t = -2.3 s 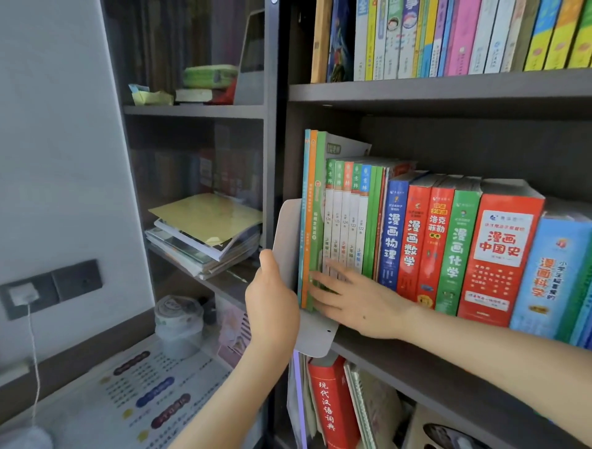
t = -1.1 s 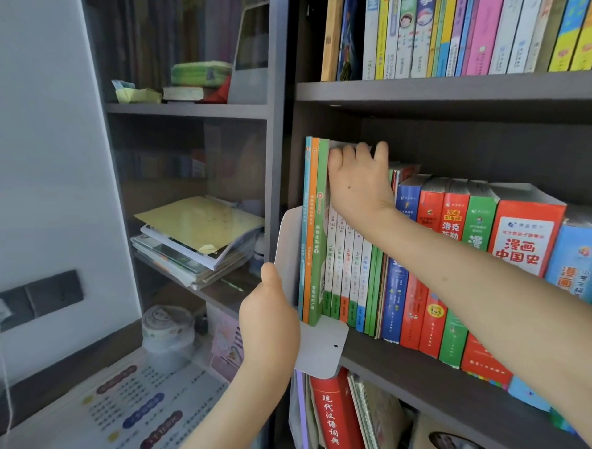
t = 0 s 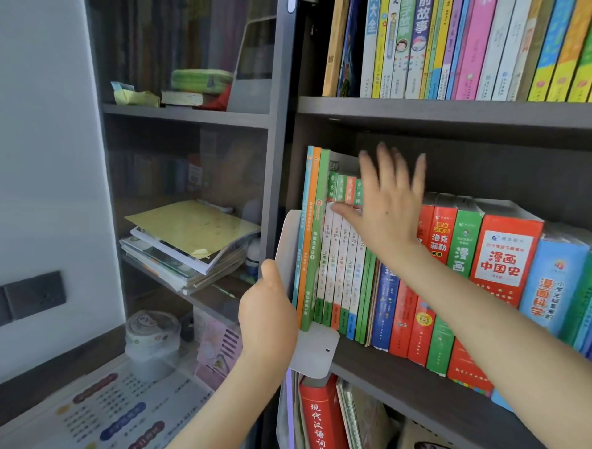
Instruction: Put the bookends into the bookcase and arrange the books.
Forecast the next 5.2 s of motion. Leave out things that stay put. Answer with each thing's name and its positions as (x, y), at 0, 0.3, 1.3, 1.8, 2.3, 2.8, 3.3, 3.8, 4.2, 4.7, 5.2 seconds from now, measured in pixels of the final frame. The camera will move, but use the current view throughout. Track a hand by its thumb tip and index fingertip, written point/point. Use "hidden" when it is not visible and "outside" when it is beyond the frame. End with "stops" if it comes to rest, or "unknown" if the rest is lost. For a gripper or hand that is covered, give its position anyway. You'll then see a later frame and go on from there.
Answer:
white metal bookend: (292, 282) (289, 282) (291, 284) (290, 281) (278, 306) (282, 292) (275, 307) (290, 280) (296, 265) (295, 268) (296, 246)
left hand: (272, 284)/(271, 273) (271, 283)/(271, 273) (271, 292)/(277, 292) (275, 283)/(279, 284) (248, 312)/(251, 301) (253, 290)/(256, 274) (245, 313)/(249, 306) (277, 306)/(270, 286) (299, 285)/(287, 277) (307, 298)/(287, 258) (320, 278)/(289, 238)
right hand: (332, 201)/(364, 161) (332, 183)/(352, 163) (331, 206)/(329, 201) (332, 173)/(338, 170) (334, 155)/(336, 163) (328, 196)/(326, 190) (288, 384)/(311, 388) (308, 351)/(313, 351) (336, 318)/(332, 320) (344, 268)/(338, 244) (307, 174)/(320, 151)

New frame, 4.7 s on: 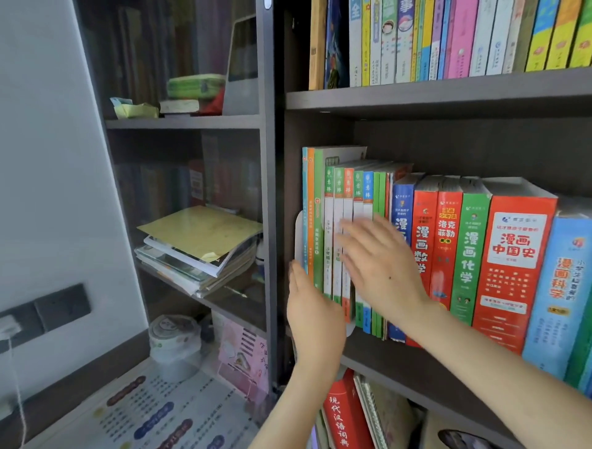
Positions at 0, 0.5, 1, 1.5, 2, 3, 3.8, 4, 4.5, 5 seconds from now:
white metal bookend: (300, 264) (300, 242) (298, 272) (296, 285) (301, 260) (309, 254) (313, 265) (313, 262) (311, 259) (321, 311)
bunch of thin green and white books: (340, 241) (342, 244) (340, 246) (341, 237) (341, 237) (369, 247) (370, 243) (368, 243) (364, 241) (345, 238)
row of thick colourful comic books: (455, 259) (455, 259) (455, 259) (455, 259) (455, 259) (482, 270) (484, 271) (482, 271) (476, 270) (465, 266)
left hand: (314, 293)/(291, 254) (326, 272)/(292, 234) (315, 299)/(321, 281) (315, 323)/(305, 302) (339, 285)/(309, 259) (304, 279)/(285, 255) (321, 303)/(299, 270) (327, 301)/(313, 277) (337, 289)/(322, 288) (311, 293)/(306, 278)
right hand: (349, 260)/(340, 237) (303, 170)/(315, 144) (312, 191)/(308, 168) (342, 322)/(345, 340) (341, 175)/(345, 151) (323, 216)/(335, 205) (303, 215)/(323, 212) (304, 215)/(324, 214) (343, 251)/(329, 219) (313, 248)/(304, 204)

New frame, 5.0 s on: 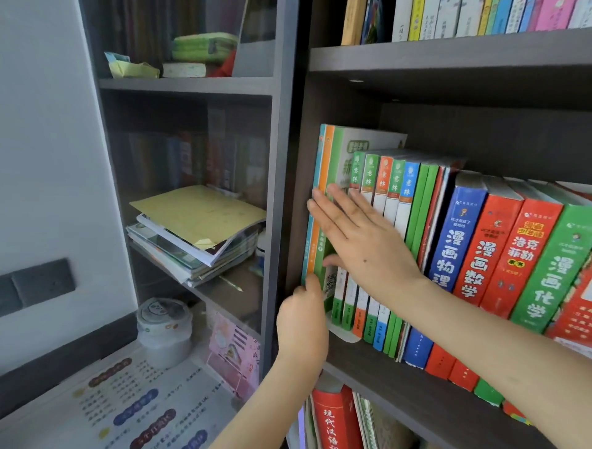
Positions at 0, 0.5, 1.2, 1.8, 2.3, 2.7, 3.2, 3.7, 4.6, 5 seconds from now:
white metal bookend: (324, 319) (334, 329) (345, 333) (349, 337) (347, 335) (348, 335) (354, 346) (354, 346) hidden hidden
bunch of thin green and white books: (363, 241) (350, 238) stops
row of thick colourful comic books: (513, 292) (512, 297) (477, 277) (475, 276) (457, 278) stops
left hand: (314, 298)/(310, 279) (310, 293)/(307, 291) (341, 316)/(326, 308) (349, 327)/(335, 320) (318, 313)/(333, 321) (338, 319)/(341, 322) (347, 322)/(323, 352) outside outside unknown
right hand: (323, 248)/(317, 195) (420, 269)/(441, 213) (389, 319)/(415, 254) (380, 342)/(420, 261) (377, 335)/(423, 257) (372, 339)/(422, 257) (412, 365)/(412, 339) outside unknown

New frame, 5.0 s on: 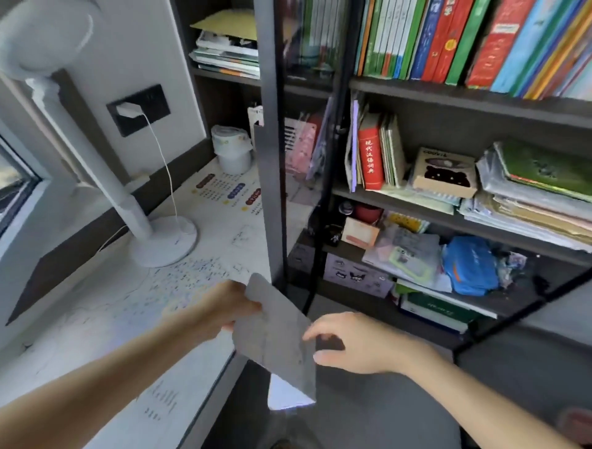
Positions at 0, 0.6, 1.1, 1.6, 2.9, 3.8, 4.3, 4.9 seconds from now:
white metal bookend: (278, 338) outside outside outside outside outside outside outside
left hand: (261, 312)/(260, 307) outside outside outside outside outside outside outside
right hand: (312, 350)/(299, 331) outside outside outside outside outside outside outside

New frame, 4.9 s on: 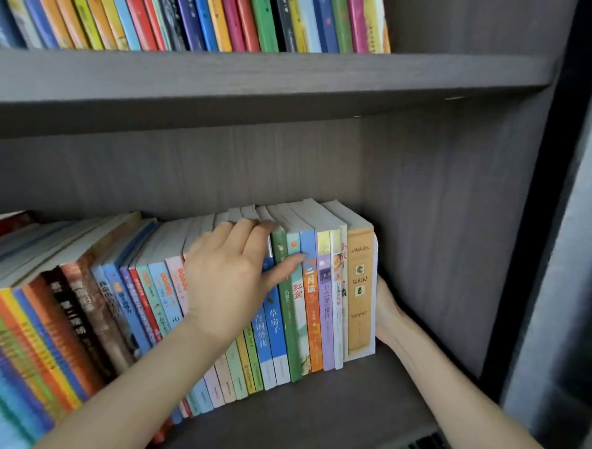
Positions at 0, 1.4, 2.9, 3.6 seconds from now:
white metal bookend: (374, 296) outside hidden hidden
black-framed glass bookcase door: (560, 315) (560, 315) (560, 315) outside

